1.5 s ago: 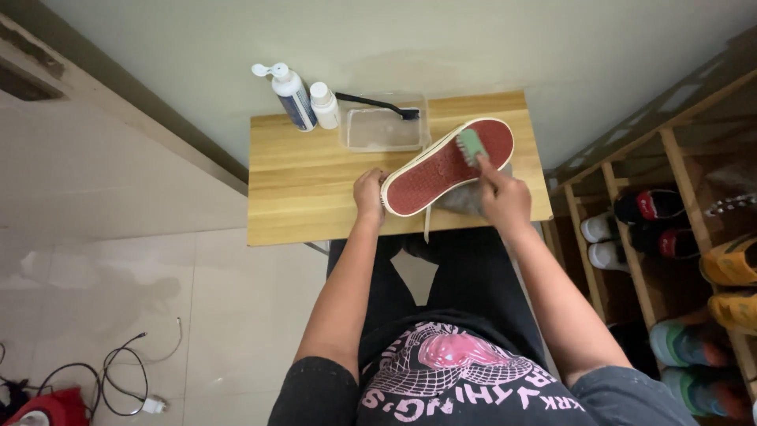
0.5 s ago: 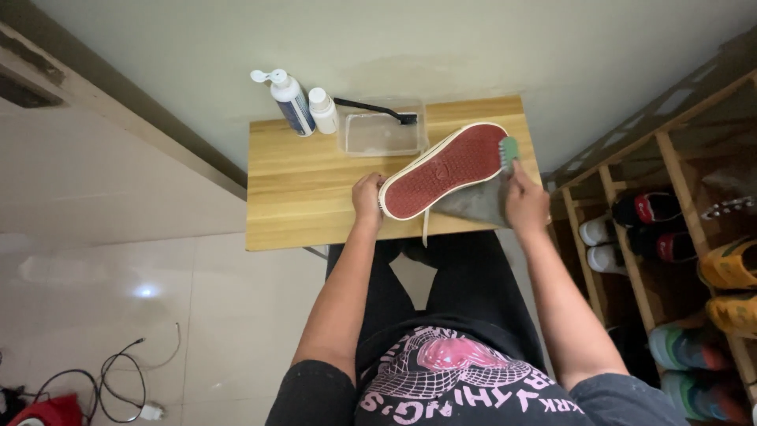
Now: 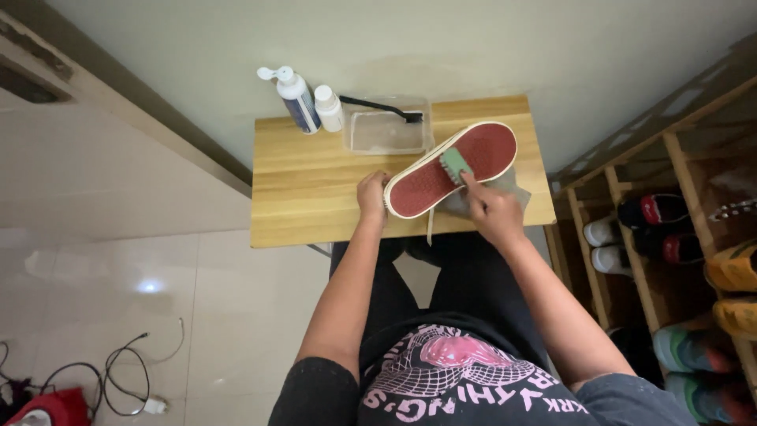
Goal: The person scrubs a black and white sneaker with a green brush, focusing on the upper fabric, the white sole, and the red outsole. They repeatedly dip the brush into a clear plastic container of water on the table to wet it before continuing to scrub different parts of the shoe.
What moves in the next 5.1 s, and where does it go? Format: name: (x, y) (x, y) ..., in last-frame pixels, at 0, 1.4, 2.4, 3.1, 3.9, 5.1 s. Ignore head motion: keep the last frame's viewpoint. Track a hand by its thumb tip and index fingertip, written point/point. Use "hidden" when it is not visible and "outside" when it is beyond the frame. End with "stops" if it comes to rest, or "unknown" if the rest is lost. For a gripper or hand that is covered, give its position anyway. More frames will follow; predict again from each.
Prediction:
green scrub brush: (455, 166) (480, 164) (473, 160) (448, 177) (456, 167) (450, 171)
right hand: (474, 192)/(466, 178) (494, 194)/(487, 174) (487, 195)/(480, 173) (465, 210)/(458, 190) (468, 203)/(458, 189) (464, 209)/(454, 197)

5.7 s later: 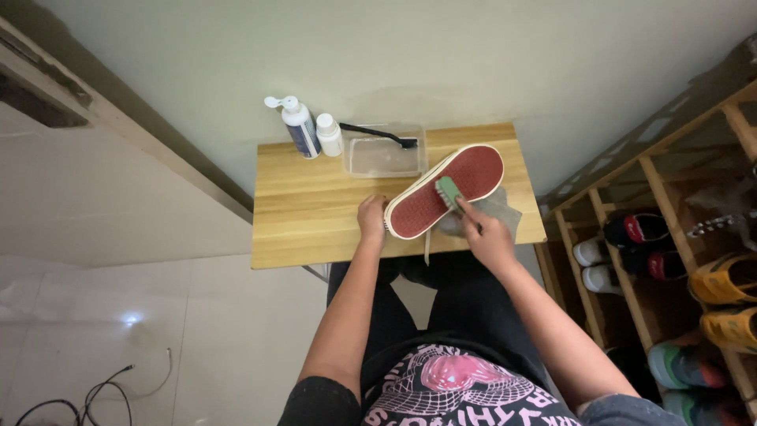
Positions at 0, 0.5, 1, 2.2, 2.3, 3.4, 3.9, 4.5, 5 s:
green scrub brush: (448, 192) (428, 211) (452, 196) (442, 208) (456, 199) (470, 194) (459, 201) (434, 221) (455, 200)
right hand: (463, 229)/(454, 215) (449, 239)/(440, 226) (467, 229)/(457, 217) (461, 240)/(451, 229) (469, 234)/(460, 219) (480, 228)/(472, 210) (467, 227)/(464, 209) (450, 246)/(444, 229) (468, 234)/(459, 215)

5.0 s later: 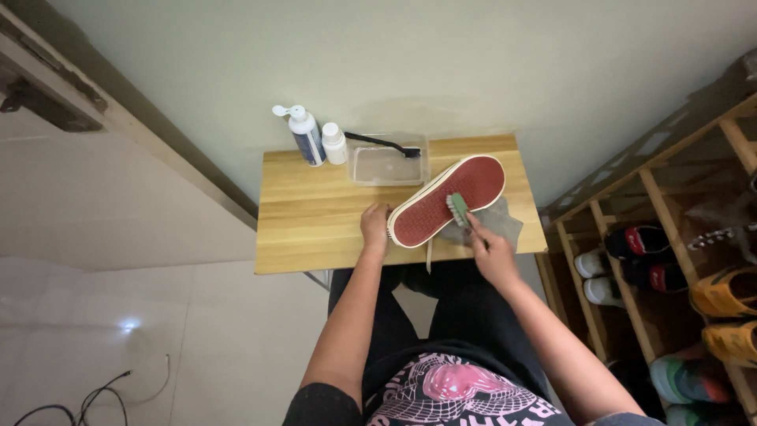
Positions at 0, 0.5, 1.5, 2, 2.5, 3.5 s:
green scrub brush: (458, 208) (442, 224) (451, 196) (477, 176) (467, 175) (461, 194)
right hand: (471, 242)/(462, 223) (462, 254)/(454, 239) (469, 222)/(463, 204) (482, 206)/(477, 192) (478, 205)/(476, 184) (469, 215)/(469, 221)

